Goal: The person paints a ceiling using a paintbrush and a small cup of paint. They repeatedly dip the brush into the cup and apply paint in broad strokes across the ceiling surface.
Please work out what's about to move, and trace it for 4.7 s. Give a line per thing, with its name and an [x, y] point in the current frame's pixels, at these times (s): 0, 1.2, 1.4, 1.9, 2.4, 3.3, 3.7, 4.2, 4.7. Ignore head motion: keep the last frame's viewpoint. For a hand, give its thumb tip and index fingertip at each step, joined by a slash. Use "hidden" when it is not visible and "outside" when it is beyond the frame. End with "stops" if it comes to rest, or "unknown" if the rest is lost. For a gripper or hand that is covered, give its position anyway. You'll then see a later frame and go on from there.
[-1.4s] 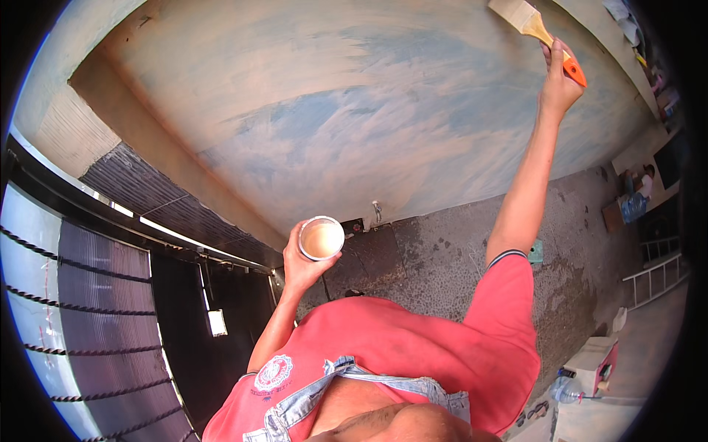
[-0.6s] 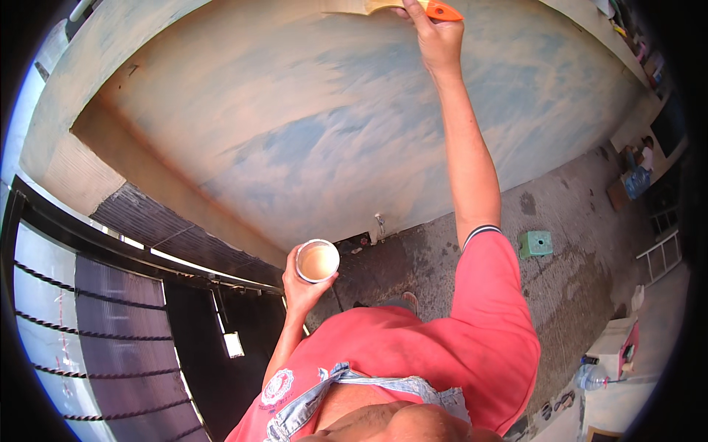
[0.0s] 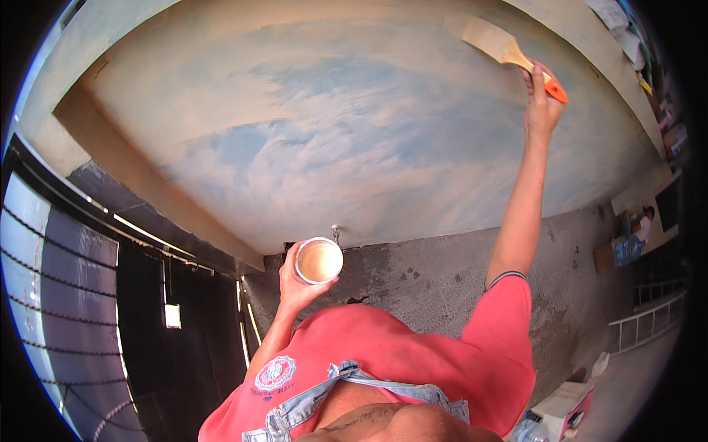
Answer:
paintbrush with orange-tipped handle: [514, 55] [448, 30] [515, 49] [435, 35] [382, 5] [502, 73] [509, 86] [516, 101] [523, 115]
small white paint cup: [319, 261] [281, 274] [288, 274] [287, 276] [284, 278] [298, 282] [291, 285] [288, 286] [294, 290]
left hand: [336, 277]/[309, 242] [300, 289]/[268, 256] [306, 289]/[276, 254] [305, 291]/[275, 258] [304, 291]/[272, 259] [316, 299]/[286, 262] [310, 299]/[280, 266] [308, 301]/[277, 267] [314, 307]/[284, 268]
right hand: [536, 68]/[532, 63] [471, 35]/[469, 28] [538, 61]/[535, 56] [470, 47]/[461, 40] outside [465, 32]/[461, 27] outside outside/[444, 2] [517, 80]/[509, 77]

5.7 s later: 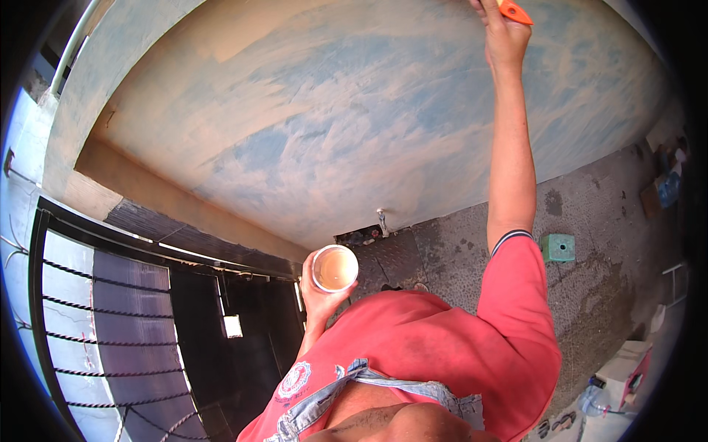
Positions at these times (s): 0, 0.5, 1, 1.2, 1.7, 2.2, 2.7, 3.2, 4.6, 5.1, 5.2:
paintbrush with orange-tipped handle: [511, 11] [542, 6] [255, 69] [254, 61] [445, 6] [545, 35] [368, 21] [263, 89] [531, 23] [507, 31] [481, 30]
small white paint cup: [334, 269] [341, 263] [332, 266] [322, 271] [329, 265] [339, 264] [323, 269] [318, 273] [336, 263] stops
left hand: [356, 281]/[320, 251] [362, 277]/[328, 245] [355, 277]/[318, 248] [345, 280]/[307, 255] [350, 277]/[317, 248] [359, 279]/[325, 247] [345, 280]/[310, 252] [338, 285]/[305, 258] [356, 276]/[323, 245] unknown
right hand: outside [561, 17]/[558, 13] [262, 73]/[261, 64] [262, 64]/[262, 56] [465, 10]/[464, 5] [545, 36]/[546, 34] [357, 40]/[359, 32] [264, 99]/[266, 90] [553, 29]/[553, 27] [504, 36]/[507, 32] [477, 38]/[482, 32]

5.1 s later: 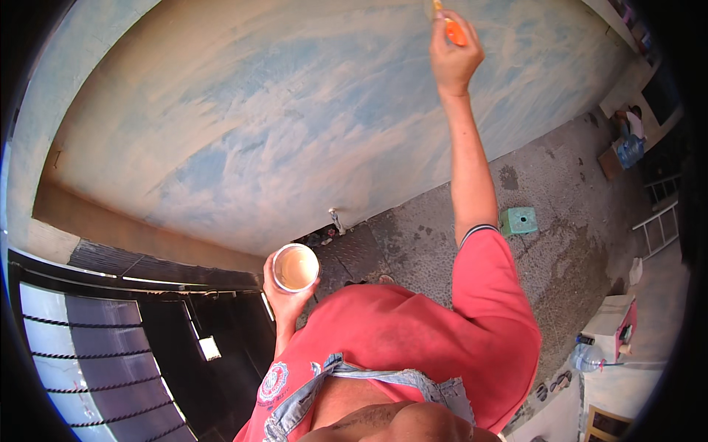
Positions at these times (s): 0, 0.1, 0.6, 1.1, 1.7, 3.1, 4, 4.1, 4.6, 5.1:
paintbrush with orange-tipped handle: [441, 13] [413, 15] [368, 17] [469, 14] [334, 48] [240, 255] [239, 242] [244, 239] [262, 228] [281, 217]
small white paint cup: [293, 268] [294, 267] [284, 275] [289, 275] [277, 288] [255, 272] [257, 265] [259, 264] [255, 261] [250, 256]
right hand: [439, 18]/[442, 14] [409, 23]/[413, 18] [388, 21]/[386, 14] [472, 17]/[475, 17] [357, 51]/[359, 47] [237, 250]/[239, 246] [236, 235]/[239, 234] [242, 234]/[245, 231] [268, 217]/[267, 213] [288, 205]/[289, 201]

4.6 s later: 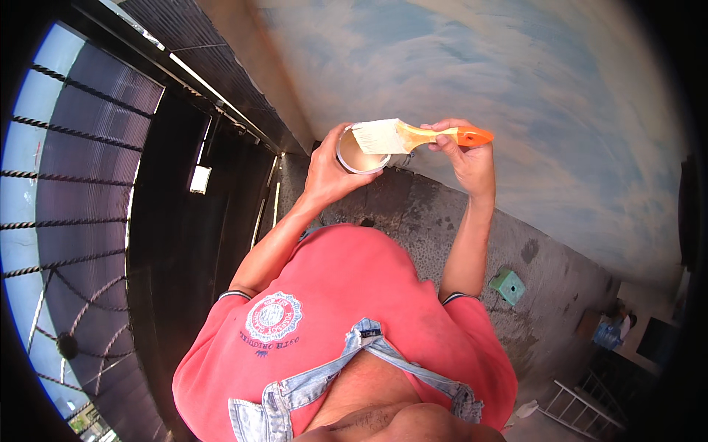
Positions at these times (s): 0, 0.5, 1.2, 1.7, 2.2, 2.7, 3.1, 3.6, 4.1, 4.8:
paintbrush with orange-tipped handle: [418, 136] [433, 139] [447, 141] [514, 33] [559, 45] [616, 122] outside outside [599, 83] [625, 123]
small white paint cup: [362, 150] [364, 142] [367, 131] [361, 130] [335, 146] [331, 159] [318, 163] [312, 164] [321, 163] [325, 166]
left hand: [378, 171]/[352, 125] [377, 166]/[357, 114] [378, 154]/[357, 105] [372, 154]/[352, 107] [348, 168]/[326, 123] [342, 183]/[324, 135] [332, 186]/[311, 140] [327, 185]/[305, 141] [335, 186]/[316, 139] [336, 191]/[319, 143]
right hand: [437, 134]/[435, 127] [453, 139]/[453, 135] [472, 146]/[470, 141] [538, 54]/[536, 50] [572, 62]/[576, 59] [623, 144]/[625, 143] outside outside [610, 100]/[612, 96] [631, 145]/[633, 142]

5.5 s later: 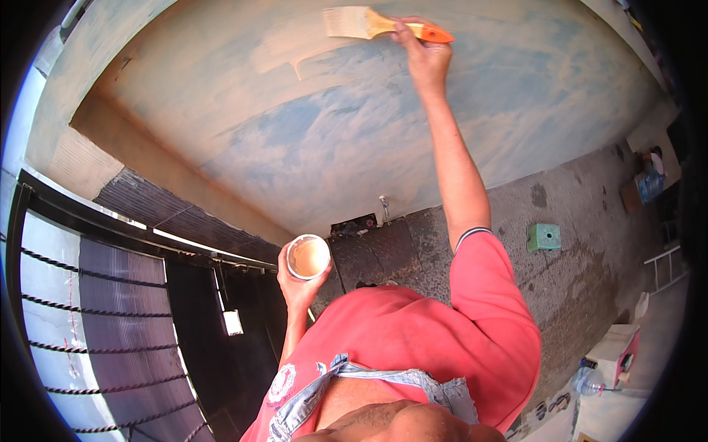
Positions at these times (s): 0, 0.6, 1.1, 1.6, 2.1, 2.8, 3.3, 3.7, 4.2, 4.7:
paintbrush with orange-tipped handle: [383, 24] [526, 41] [420, 64] [346, 65] [494, 55] [376, 37] [503, 37] [552, 58] [470, 32] [381, 32]
small white paint cup: [309, 256] [319, 251] [327, 254] [311, 265] [319, 259] [322, 254] [332, 249] [339, 244] [339, 245] [323, 255]
left hand: [329, 266]/[295, 243] [340, 262]/[307, 235] [348, 265]/[314, 238] [333, 272]/[298, 250] [340, 269]/[308, 242] [344, 265]/[310, 238] [354, 258]/[318, 233] [361, 255]/[327, 228] [360, 257]/[327, 230] [345, 264]/[310, 239]
right hand: [398, 26]/[398, 22] [538, 45]/[538, 42] [438, 72]/[440, 65] [357, 70]/[359, 63] [506, 61]/[506, 58] [393, 40]/[391, 36] [517, 40]/[517, 37] [560, 61]/[560, 60] [463, 37]/[469, 35] [393, 33]/[391, 30]

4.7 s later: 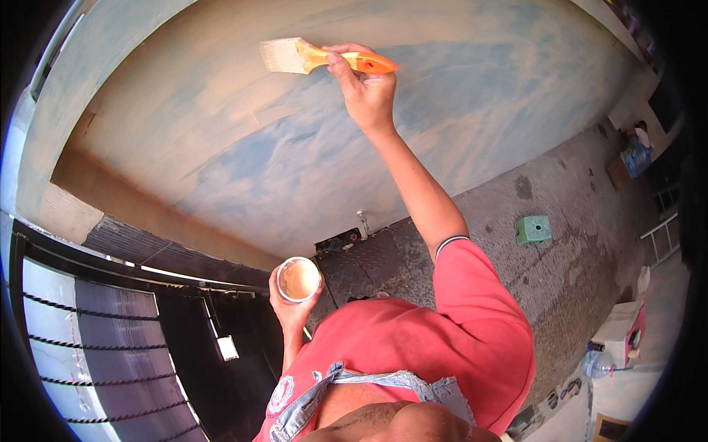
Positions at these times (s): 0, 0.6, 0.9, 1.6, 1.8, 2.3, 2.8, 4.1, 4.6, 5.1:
paintbrush with orange-tipped handle: [321, 57] [428, 21] [492, 31] outside outside [511, 17] [428, 35] [358, 52] hidden hidden
right hand: [332, 56]/[331, 53] [448, 24]/[446, 20] [502, 34]/[502, 33] outside outside [526, 26]/[520, 26] [411, 1]/outside [331, 30]/[311, 20] [343, 13]/[327, 2] outside

